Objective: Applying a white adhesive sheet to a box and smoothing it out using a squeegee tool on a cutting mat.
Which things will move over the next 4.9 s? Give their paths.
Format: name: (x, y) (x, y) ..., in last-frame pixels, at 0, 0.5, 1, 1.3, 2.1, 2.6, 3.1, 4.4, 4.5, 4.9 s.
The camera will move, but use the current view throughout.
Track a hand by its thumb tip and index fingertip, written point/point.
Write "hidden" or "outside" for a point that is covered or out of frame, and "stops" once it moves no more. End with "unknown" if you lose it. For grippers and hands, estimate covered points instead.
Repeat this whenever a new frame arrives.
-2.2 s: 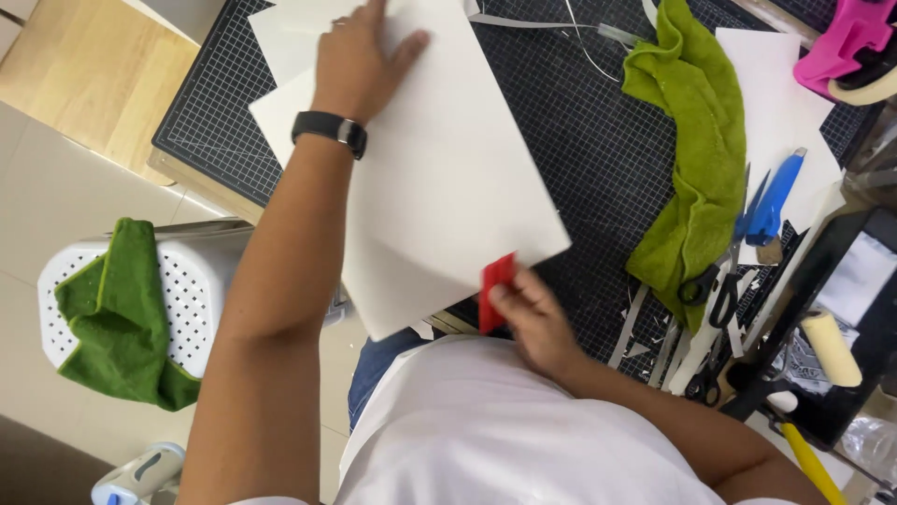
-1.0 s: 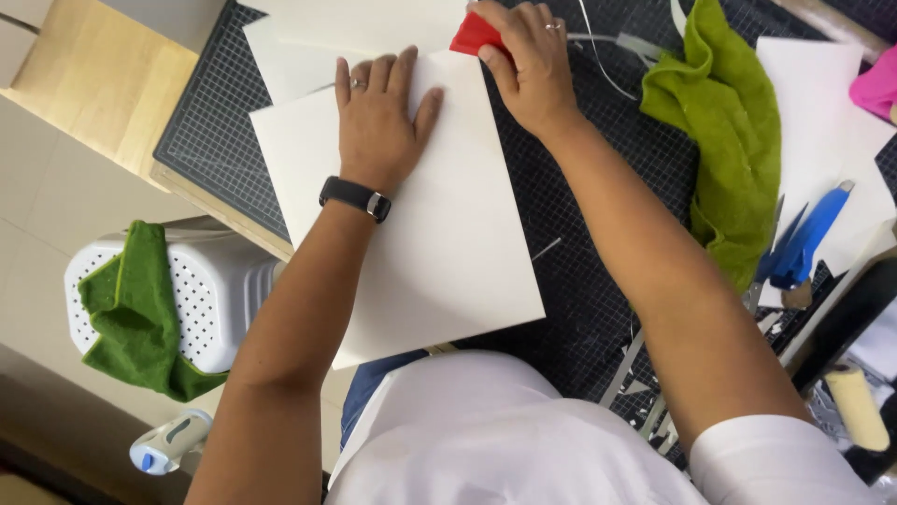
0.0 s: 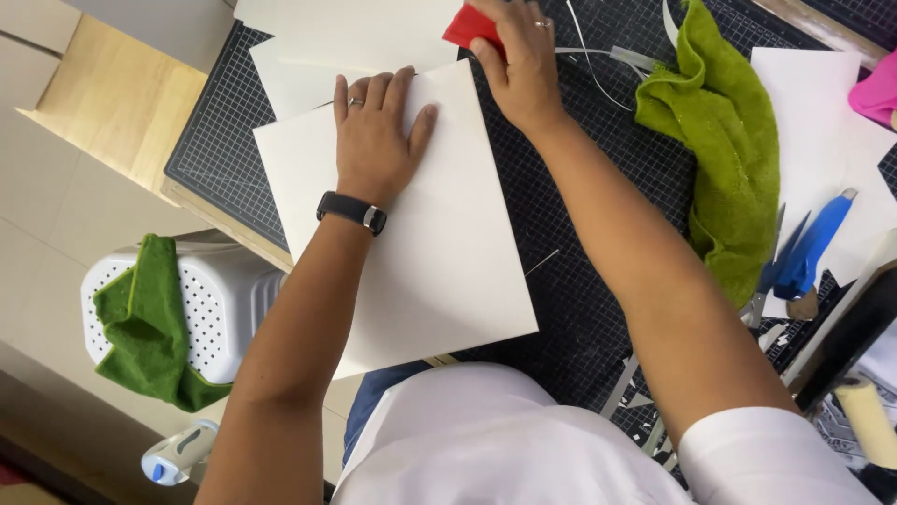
white cardboard box: (397, 217) (401, 216) (402, 216) (402, 213) (400, 220) (397, 217) (395, 218) (390, 229) (390, 221) (359, 223)
red plastic squeegee: (472, 28) (490, 77) (488, 44) (488, 43) (488, 44) (522, 241) (566, 213) (626, 212) stops
left hand: (432, 108)/(409, 71) (436, 106)/(412, 68) (436, 105)/(414, 69) (436, 105)/(414, 70) (434, 106)/(412, 71) (434, 105)/(412, 69) (450, 83)/(487, 75) (343, 223)/(308, 183) (317, 237)/(250, 201) (276, 201)/(235, 160)
right hand: (476, 42)/(471, 12) (491, 76)/(483, 51) (488, 53)/(481, 24) (488, 56)/(484, 28) (489, 49)/(484, 18) (523, 238)/(510, 222) (562, 222)/(562, 188) (573, 209)/(579, 185) (518, 224)/(517, 199) (438, 268)/(497, 207)

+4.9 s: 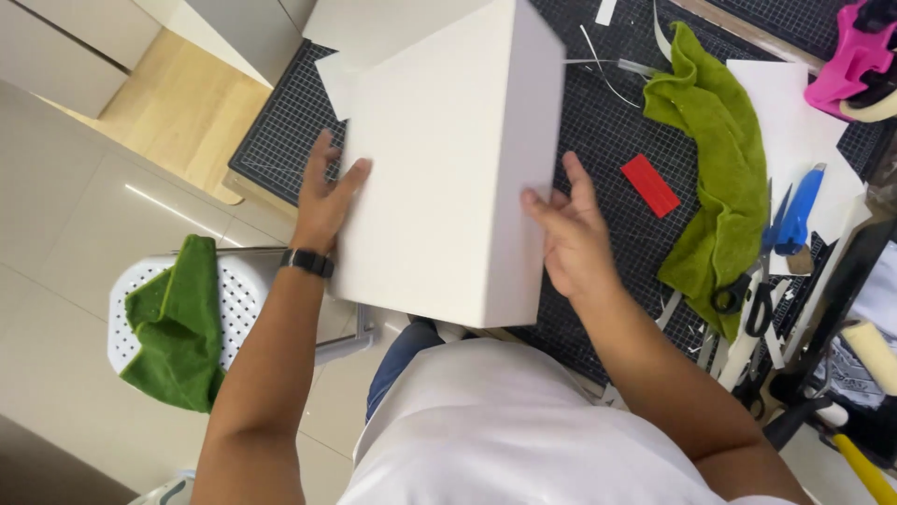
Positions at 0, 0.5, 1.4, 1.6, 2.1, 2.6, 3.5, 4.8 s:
white cardboard box: (446, 175) (475, 195) (475, 198) (477, 202) (474, 201) (479, 201) (522, 219) (466, 197)
left hand: (369, 162)/(326, 135) (418, 151)/(445, 143) (545, 61)/(525, 71) (567, 44)/(534, 58) (487, 120)/(492, 112) (473, 139)/(492, 140) (427, 204)/(443, 85) (378, 79)/(391, 48)
right hand: (529, 195)/(567, 153) (451, 238)/(476, 198) (457, 235)/(486, 197) (459, 238)/(484, 198) (455, 235)/(469, 193) (419, 239)/(461, 175) (467, 391)/(453, 328) (601, 267)/(600, 244)

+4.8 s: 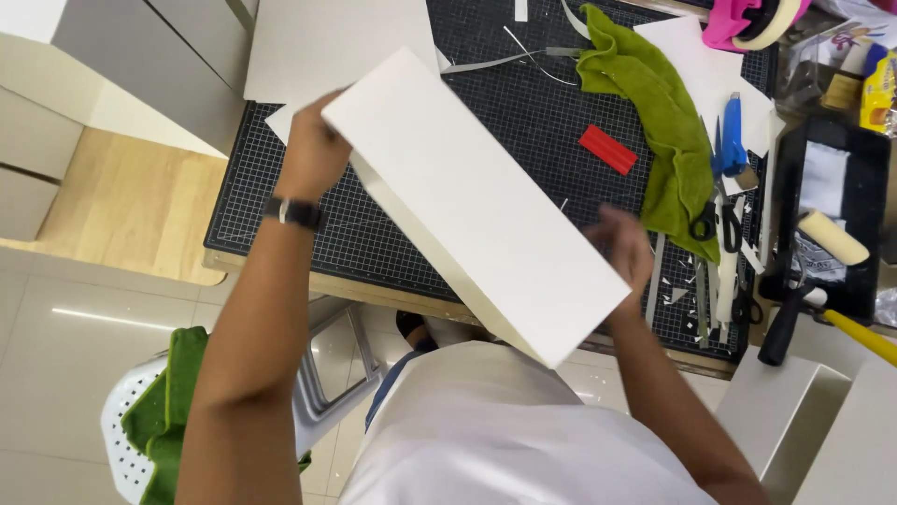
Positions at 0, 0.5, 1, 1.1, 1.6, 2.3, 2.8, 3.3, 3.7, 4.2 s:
red plastic squeegee: (607, 149) (598, 150) (547, 166) (538, 132) (522, 95) (546, 161) (555, 193) (491, 23) (494, 37) (482, 23)
left hand: (365, 121)/(371, 89) (341, 102)/(373, 35) (462, 44)/(444, 33) (460, 46)/(445, 40) (461, 47)/(447, 41) (459, 45)/(447, 41) (459, 43)/(446, 43) (459, 45)/(445, 50) stops
right hand: (611, 233)/(600, 214) (593, 160)/(614, 135) (543, 171)/(550, 135) (534, 143)/(535, 110) (521, 102)/(518, 63) (539, 165)/(533, 133) (550, 196)/(540, 174) (495, 36)/outside (495, 41)/outside (484, 24)/outside

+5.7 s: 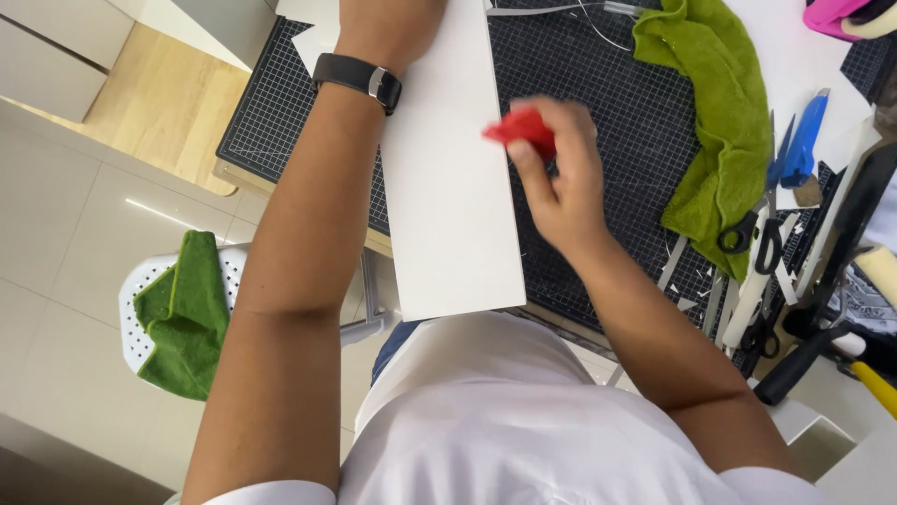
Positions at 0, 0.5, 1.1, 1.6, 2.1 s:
white cardboard box: hidden hidden (427, 146) (346, 143) outside
red plastic squeegee: (521, 132) (534, 215) (626, 217) (604, 225) (599, 222)
right hand: (513, 141)/(516, 108) (527, 222)/(524, 195) (621, 223)/(643, 196) (601, 234)/(623, 208) (596, 231)/(619, 207)

